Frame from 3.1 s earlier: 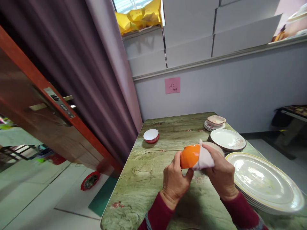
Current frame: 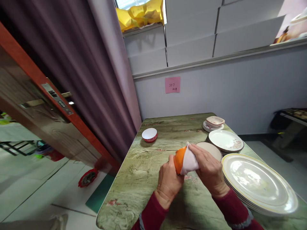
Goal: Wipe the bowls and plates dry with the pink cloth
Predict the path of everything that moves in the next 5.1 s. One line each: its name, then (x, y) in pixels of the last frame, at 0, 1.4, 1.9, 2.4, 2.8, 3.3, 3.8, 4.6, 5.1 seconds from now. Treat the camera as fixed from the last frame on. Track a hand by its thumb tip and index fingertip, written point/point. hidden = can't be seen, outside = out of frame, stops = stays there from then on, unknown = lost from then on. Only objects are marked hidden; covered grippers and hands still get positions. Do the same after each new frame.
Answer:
orange bowl with white interior: (185, 161) (190, 150) (182, 155) (169, 160) (174, 171) (176, 177) (177, 165) (181, 173) (179, 164)
pink cloth: (189, 161) (206, 154) (197, 158) (209, 157) (178, 176) (178, 173) (198, 170) (186, 177) (196, 177)
left hand: (180, 171)/(179, 162) (170, 154)/(182, 153) (169, 153)/(172, 150) (160, 151)/(163, 150) (171, 155)/(176, 156) (179, 166)/(180, 172) (162, 153)/(168, 152) (184, 163)/(188, 169) (165, 152)/(171, 151)
right hand: (199, 158)/(190, 145) (200, 152)/(204, 142) (194, 159)/(197, 146) (206, 163)/(213, 154) (176, 189)/(177, 155) (175, 175)/(172, 156) (195, 163)/(188, 150) (187, 160)/(180, 149) (188, 173)/(194, 155)

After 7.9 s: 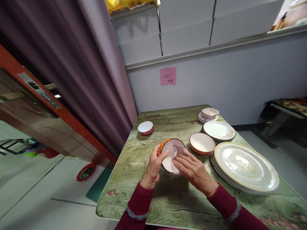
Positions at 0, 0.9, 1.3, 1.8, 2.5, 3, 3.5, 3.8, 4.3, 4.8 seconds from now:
orange bowl with white interior: (173, 155) (170, 154) (174, 149) (169, 151) (170, 145) (170, 153) (173, 152) (169, 153) (171, 150) (175, 148)
pink cloth: (178, 160) (175, 159) (170, 164) (168, 160) (169, 159) (171, 165) (172, 167) (168, 165) (168, 164) (172, 166)
left hand: (169, 150)/(168, 144) (167, 150)/(161, 140) (170, 151)/(163, 141) (165, 149)/(161, 144) (168, 151)/(160, 140) (169, 152)/(164, 143) (170, 153)/(163, 143) stops
right hand: (179, 167)/(171, 164) (176, 167)/(167, 162) (168, 166)/(165, 163) (171, 165)/(165, 162) (170, 162)/(165, 160) (175, 167)/(168, 162) (171, 171)/(167, 164) (174, 170)/(165, 165) (169, 167)/(164, 162) (172, 166)/(166, 161)

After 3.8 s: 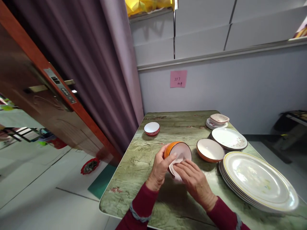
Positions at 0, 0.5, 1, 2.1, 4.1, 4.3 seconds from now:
orange bowl with white interior: (178, 157) (180, 153) (184, 151) (180, 158) (190, 162) (191, 157)
pink cloth: (176, 168) (176, 167) (180, 169) (201, 157) hidden (193, 169)
left hand: (177, 154)/(173, 145) (178, 153)/(171, 142) (180, 155)/(171, 143) (177, 154)/(175, 146) (188, 173)/(177, 147) (190, 173)/(175, 146)
right hand: (181, 174)/(173, 168) (177, 171)/(172, 164) (179, 170)/(174, 163) (198, 160)/(198, 147) unknown

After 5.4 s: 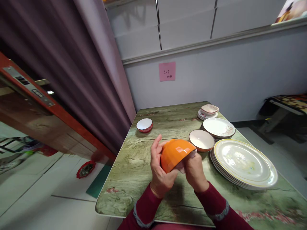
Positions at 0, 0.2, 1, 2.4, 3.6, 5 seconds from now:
orange bowl with white interior: (177, 154) (177, 154) (177, 162) (177, 160) (185, 157) (176, 157)
pink cloth: (183, 164) (183, 161) (183, 151) (175, 158) (184, 157) (173, 167)
left hand: (181, 164)/(160, 137) (180, 162)/(162, 140) (178, 163)/(174, 149) (169, 150)/(176, 150) (177, 147)/(183, 147) (169, 150)/(173, 151)

